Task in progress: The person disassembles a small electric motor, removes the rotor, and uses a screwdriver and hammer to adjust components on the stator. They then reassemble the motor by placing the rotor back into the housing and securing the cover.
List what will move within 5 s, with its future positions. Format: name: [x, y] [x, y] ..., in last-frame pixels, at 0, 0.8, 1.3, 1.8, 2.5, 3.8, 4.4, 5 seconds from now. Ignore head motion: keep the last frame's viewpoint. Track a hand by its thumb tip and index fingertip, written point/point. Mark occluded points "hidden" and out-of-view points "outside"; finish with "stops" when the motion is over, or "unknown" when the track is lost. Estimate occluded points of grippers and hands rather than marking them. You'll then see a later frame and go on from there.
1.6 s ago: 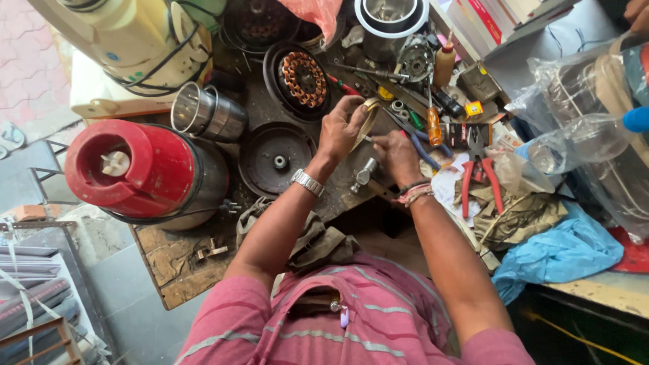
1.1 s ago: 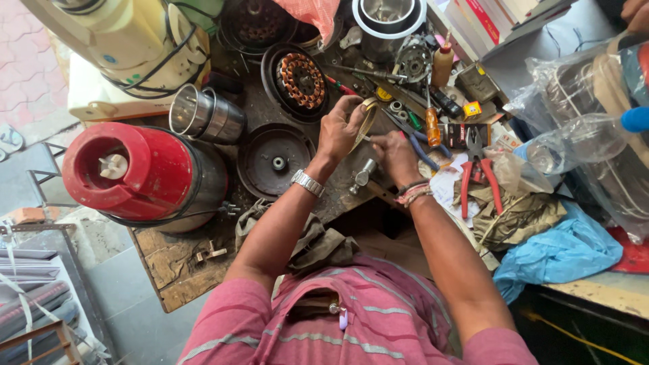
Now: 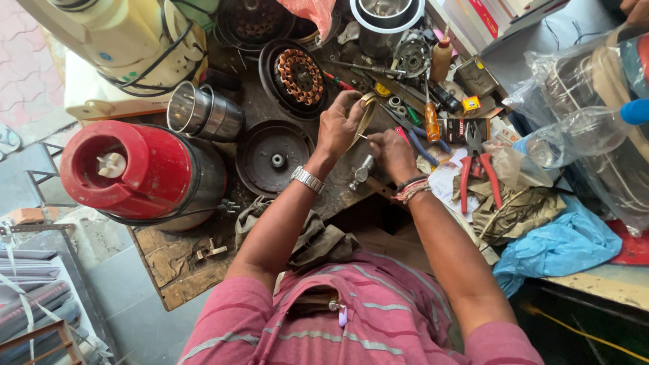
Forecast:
small green screwdriver: [367, 139] [375, 128] [376, 127] [375, 126] [370, 137] [365, 143] [371, 135] [372, 134]

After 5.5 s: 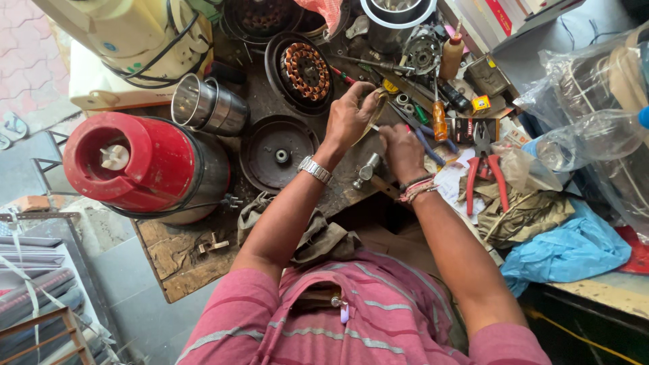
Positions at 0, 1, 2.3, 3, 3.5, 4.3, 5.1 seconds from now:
brass-coloured metal ring: [371, 114] [373, 111] [358, 136] [386, 166] [319, 150] [350, 176] [426, 193]
small green screwdriver: [377, 129] [371, 140] [388, 173] stops
grey-brown cloth rag: [312, 235] [312, 235] [297, 243] [377, 140] [309, 272] [218, 266] [218, 266]
copper-wound stator in dark housing: [302, 73] [302, 73] [302, 73] [302, 73] [302, 73] [302, 73] [324, 113]
left hand: [376, 93]/[373, 88] [380, 94]/[376, 89] [359, 112]/[360, 105] [365, 186]/[366, 160] [295, 168]/[291, 147] [316, 150]/[322, 148] [304, 145]/[297, 118]
right hand: [386, 132]/[384, 128] [380, 139]/[377, 136] [312, 246]/[305, 238] [359, 161]/[379, 130] [321, 259]/[308, 253] [372, 186]/[373, 169] [443, 213]/[442, 196]

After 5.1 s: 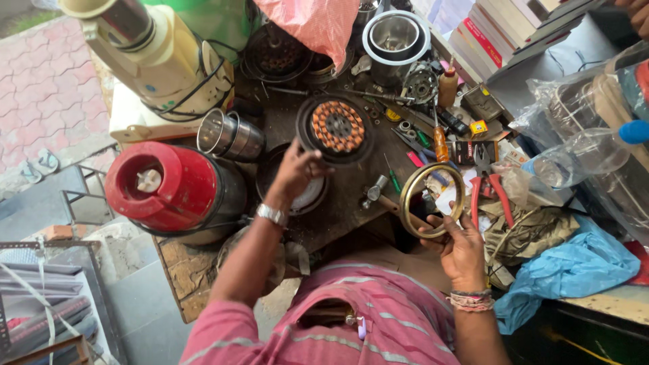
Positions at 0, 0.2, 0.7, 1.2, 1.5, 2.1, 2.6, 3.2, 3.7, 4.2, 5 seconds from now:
brass-coloured metal ring: [432, 200] [434, 187] [364, 145] [354, 146] [349, 146] [347, 146] [345, 150] [351, 161] [349, 158] [349, 151] [347, 150]
copper-wound stator in dark housing: [337, 128] [347, 145] [355, 149] [352, 148] [348, 146] [346, 146] [345, 150] [351, 161] [349, 159] [348, 152] [346, 151]
wooden-handled ball-peen hammer: [389, 205] [389, 205] [389, 205] [389, 205] [389, 205] [389, 205] [389, 205] [389, 205] [389, 205] [390, 198] [384, 120]
left hand: [318, 153]/[313, 130] [329, 174]/[325, 149] [333, 184]/[329, 159] [332, 182]/[327, 157] [330, 179]/[324, 155] [328, 169]/[324, 154] [318, 162]/[324, 158] [321, 142]/[327, 147] [328, 131]/[328, 144] [327, 124]/[327, 137] [327, 121]/[325, 136]
right hand: [449, 217]/[448, 203] [450, 207]/[449, 191] [390, 149]/[385, 138] [378, 148]/[378, 135] [394, 142]/[401, 133] [379, 141]/[377, 134] [380, 142]/[376, 139] [373, 136]/[371, 133] [371, 138]/[376, 129] [397, 213]/[399, 196] [384, 133]/[387, 110]

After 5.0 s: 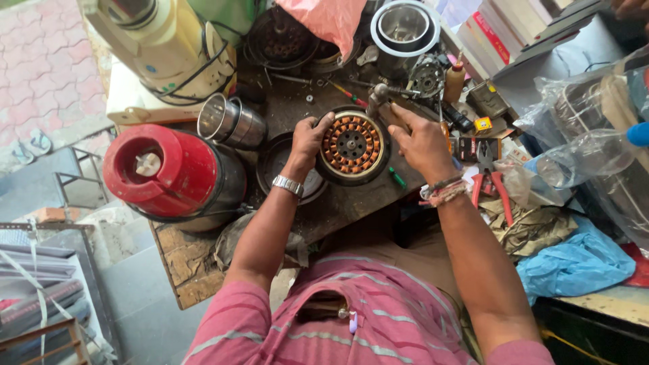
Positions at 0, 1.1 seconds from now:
wooden-handled ball-peen hammer: [394, 116] [418, 148]
right hand: [391, 128]/[396, 104] [402, 179]/[405, 178]

